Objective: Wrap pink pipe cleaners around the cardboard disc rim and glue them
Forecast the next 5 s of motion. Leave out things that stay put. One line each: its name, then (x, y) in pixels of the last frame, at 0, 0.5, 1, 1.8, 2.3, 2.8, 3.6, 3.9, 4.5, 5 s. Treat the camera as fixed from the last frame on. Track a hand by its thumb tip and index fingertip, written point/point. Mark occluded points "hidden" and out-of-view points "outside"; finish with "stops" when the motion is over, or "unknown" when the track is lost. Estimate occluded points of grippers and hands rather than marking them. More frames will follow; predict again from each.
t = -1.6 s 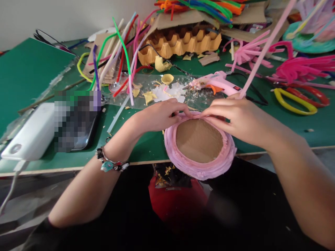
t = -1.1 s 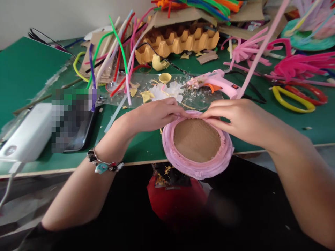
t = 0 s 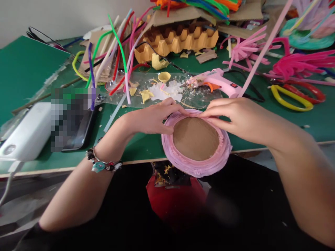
cardboard disc with pink wrapped rim: (196, 141) (196, 141) (195, 142) (196, 145) (196, 145) (200, 149) (199, 141) (203, 131) (168, 114) (168, 114)
long light pink pipe cleaner: (266, 48) (277, 44) (297, 45) outside outside (311, 121) outside (303, 101) (253, 105) (253, 105)
left hand: (170, 129)/(188, 116) (170, 133)/(189, 115) (168, 136)/(188, 115) (169, 133)/(182, 110) (169, 132)/(181, 112) (171, 124)/(180, 108) (169, 124)/(182, 109) (166, 118)/(173, 100) (108, 106)/(118, 104) (90, 108)/(65, 94)
right hand: (206, 119)/(196, 123) (207, 119)/(195, 123) (210, 121)/(197, 122) (226, 144)/(205, 120) (225, 146)/(204, 123) (229, 143)/(214, 120) (210, 179)/(212, 118) (224, 156)/(218, 109) (206, 136)/(209, 96) (207, 130)/(208, 93)

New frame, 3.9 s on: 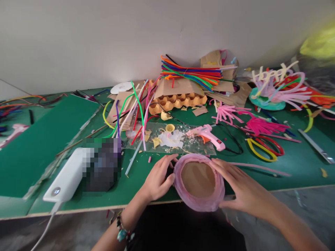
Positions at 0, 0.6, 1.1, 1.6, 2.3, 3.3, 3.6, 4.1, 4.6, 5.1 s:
cardboard disc with pink wrapped rim: (199, 182) (176, 171) stops
long light pink pipe cleaner: (256, 167) (231, 161) stops
left hand: (174, 173)/(178, 157) (138, 165)/(142, 162) (117, 155)/(100, 145) (122, 155)/(113, 144) (147, 140)/(146, 135) (98, 179)/(73, 163) (98, 178)/(74, 163) (97, 180)/(72, 164) (96, 178)/(73, 163) (92, 174)/(72, 161)
right hand: (217, 199)/(208, 163) (202, 182)/(201, 157) (202, 178)/(200, 155) (201, 179)/(200, 157) stops

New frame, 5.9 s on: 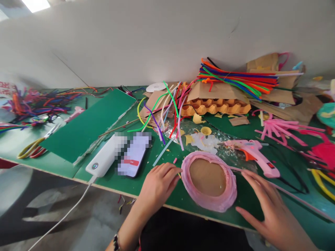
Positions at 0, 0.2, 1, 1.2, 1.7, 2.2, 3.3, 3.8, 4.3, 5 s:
long light pink pipe cleaner: (285, 192) (285, 192) (278, 138) (267, 138) (222, 124) (206, 124) (216, 118) (229, 121) (264, 156) (268, 165)
left hand: (179, 174)/(182, 174) (192, 178)/(187, 181) (183, 168)/(186, 158) (188, 171)/(188, 156) (177, 183)/(183, 170) (187, 169)/(189, 166) (198, 153)/(200, 154) (197, 153)/(201, 155) (196, 167)/(202, 158) (187, 174)/(204, 158)
right hand: (238, 202)/(243, 173) (242, 202)/(248, 174) (222, 206)/(237, 184) (227, 205)/(245, 182) (237, 201)/(235, 174) (243, 177)/(231, 159) (209, 146)/(200, 145) (210, 149)/(211, 152) (210, 156)/(211, 162) (214, 157)/(211, 160)

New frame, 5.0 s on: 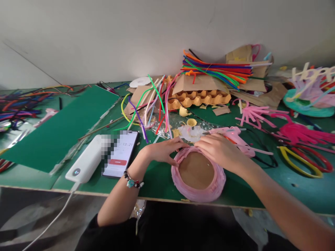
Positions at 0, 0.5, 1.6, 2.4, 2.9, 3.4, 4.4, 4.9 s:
left hand: (176, 166)/(191, 149) (177, 167)/(186, 149) (169, 179)/(178, 174) (162, 186)/(178, 175) (162, 186)/(179, 176) (162, 188)/(178, 174) (179, 184)/(179, 178) (179, 187)/(178, 177)

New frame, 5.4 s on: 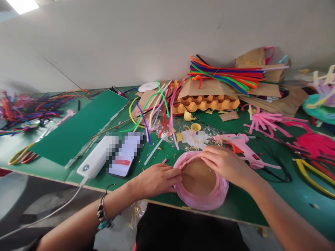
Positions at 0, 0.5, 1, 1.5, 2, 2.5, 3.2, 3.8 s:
long light pink pipe cleaner: (254, 162) (256, 162) (253, 163) (254, 164) (254, 165) (256, 180) hidden hidden
left hand: (179, 193)/(179, 181) (177, 195)/(178, 182) (182, 164)/(180, 165) (183, 162)/(180, 164) (182, 161)/(180, 163) (182, 162)/(180, 163) (188, 160)/(179, 166) (190, 158)/(179, 163)
right hand: (202, 156)/(196, 159) (202, 157)/(194, 159) (201, 158)/(196, 163) (200, 159)/(193, 162) (198, 160)/(191, 162) (202, 159)/(194, 162) unknown

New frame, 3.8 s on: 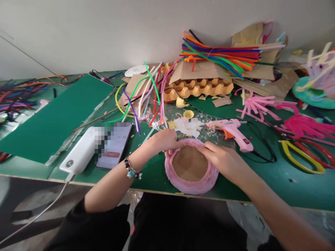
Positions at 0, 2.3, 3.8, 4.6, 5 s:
cardboard disc with pink wrapped rim: (191, 165) (204, 177) (204, 176) (203, 172) (199, 165)
long light pink pipe cleaner: hidden (229, 111) (205, 129) (176, 122) (147, 147)
left hand: (183, 146)/(172, 152) (188, 149)/(189, 149) (189, 151)/(188, 153) (185, 147)/(188, 150) (183, 148)/(187, 147)
right hand: (210, 150)/(197, 150) (195, 141)/(180, 136) (201, 150)/(194, 150) (220, 204)/(213, 191) (215, 189)/(209, 184)

